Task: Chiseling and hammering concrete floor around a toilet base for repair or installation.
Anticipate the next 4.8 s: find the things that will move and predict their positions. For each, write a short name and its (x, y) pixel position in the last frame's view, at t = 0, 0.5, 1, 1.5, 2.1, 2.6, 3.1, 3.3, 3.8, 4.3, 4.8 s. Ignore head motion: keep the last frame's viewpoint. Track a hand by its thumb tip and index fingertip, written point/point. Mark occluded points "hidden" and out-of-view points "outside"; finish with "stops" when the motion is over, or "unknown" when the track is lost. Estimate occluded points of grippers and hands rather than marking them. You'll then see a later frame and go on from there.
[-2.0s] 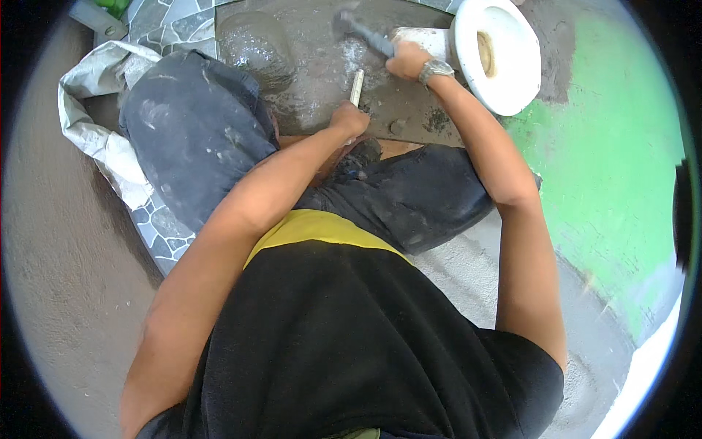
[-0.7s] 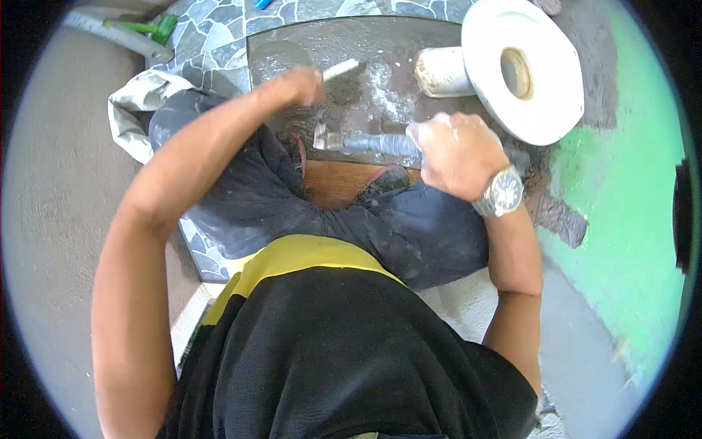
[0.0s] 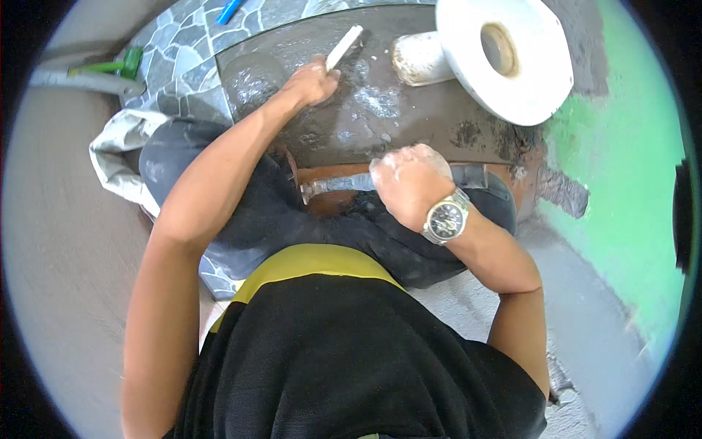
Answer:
claw hammer with gray handle: (362, 182) (354, 179) (368, 186) (390, 168) (392, 118) (355, 22) (298, 10) (326, 28) (325, 11) outside (342, 7)
white chisel: (340, 50) (344, 45) (351, 40) (333, 27) (324, 49) (322, 51) (330, 57) (335, 56) (324, 54) (325, 46) (328, 41)
left hand: (339, 70)/(323, 63) (344, 62)/(327, 60) (339, 59)/(332, 50) (338, 47)/(332, 58) (327, 62)/(325, 66) (326, 67)/(321, 64) (344, 78)/(332, 77) (345, 76)/(328, 70) (328, 72)/(320, 67) (323, 66)/(325, 59) (322, 58)/(323, 57)
right hand: (386, 179)/(387, 175) (384, 178)/(383, 177) (395, 181)/(389, 174) (419, 173)/(418, 165) (405, 155)/(431, 144) (357, 48)/(373, 55) (310, 27)/(327, 12) (329, 29)/(349, 17) (328, 16)/(351, 4) outside (342, 8)/outside

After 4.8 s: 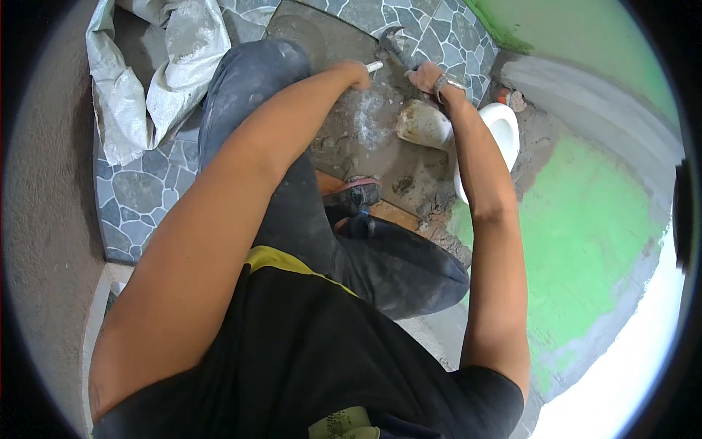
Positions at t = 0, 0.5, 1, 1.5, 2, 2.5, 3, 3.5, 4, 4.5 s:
claw hammer with gray handle: (406, 56) (424, 35) (409, 58) (422, 41) (433, 30) (395, 56) (408, 68) (433, 138) (435, 129) (399, 65)
left hand: (359, 78)/(354, 74) (356, 80)/(356, 76) (362, 79)/(354, 78) (359, 78)/(353, 77) (357, 80)/(357, 75) (357, 78)/(350, 77) (363, 79)/(359, 77) (349, 75)/(342, 70) (347, 85)/(341, 83) (358, 89)/(354, 82)
right hand: (408, 59)/(422, 61) (419, 53)/(434, 61) (413, 59)/(426, 69) (416, 51)/(428, 59) (419, 47)/(427, 59) (404, 64)/(419, 76) (412, 72)/(425, 78) (434, 165)/(440, 163) (434, 145)/(435, 155) (409, 62)/(423, 67)

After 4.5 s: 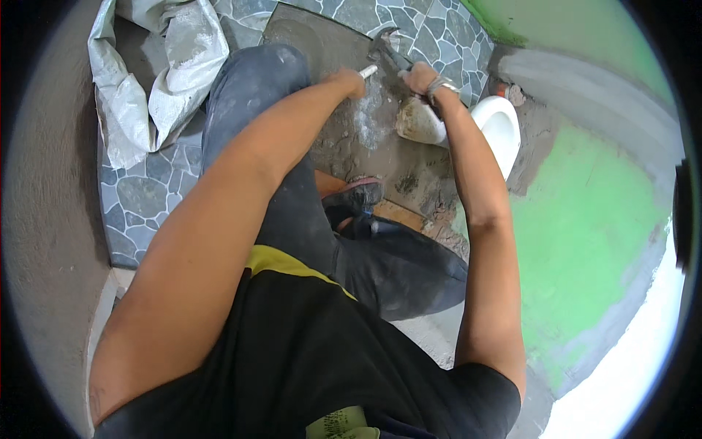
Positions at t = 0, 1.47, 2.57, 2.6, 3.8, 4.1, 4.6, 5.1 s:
claw hammer with gray handle: (396, 60) (426, 13) (446, 18) (446, 16) (439, 26) (415, 33) (444, 28) (400, 73)
right hand: (405, 56)/(420, 61) (409, 29)/(422, 39) (433, 25)/(442, 38) (428, 32)/(439, 44) (418, 46)/(429, 61) (412, 53)/(423, 66) (420, 45)/(434, 56) (411, 71)/(424, 83)

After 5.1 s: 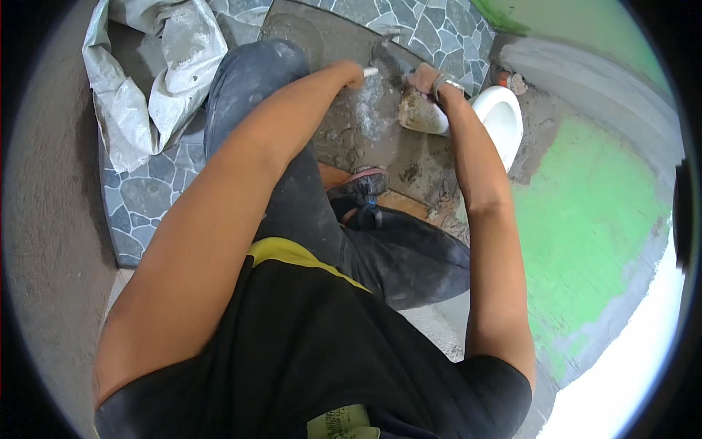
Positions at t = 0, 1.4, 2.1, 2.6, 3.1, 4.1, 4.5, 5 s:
claw hammer with gray handle: (399, 66) (414, 204) (410, 172) (431, 68) (376, 29) (403, 17) stops
white chisel: (369, 72) (352, 99) (359, 86) stops
left hand: (350, 82)/(352, 80) (341, 108)/(329, 108) (356, 103)/(347, 105) (358, 110)/(353, 109) (361, 103)/(351, 106) (350, 105)/(348, 107) (346, 107)/(343, 105) (351, 105)/(347, 106)
right hand: (410, 64)/(424, 75) (431, 218)/(433, 211) (420, 194)/(428, 190) (430, 87)/(438, 90) (387, 45)/(399, 39) (396, 34)/(406, 32) (399, 31)/(408, 28) (401, 34)/(412, 30)

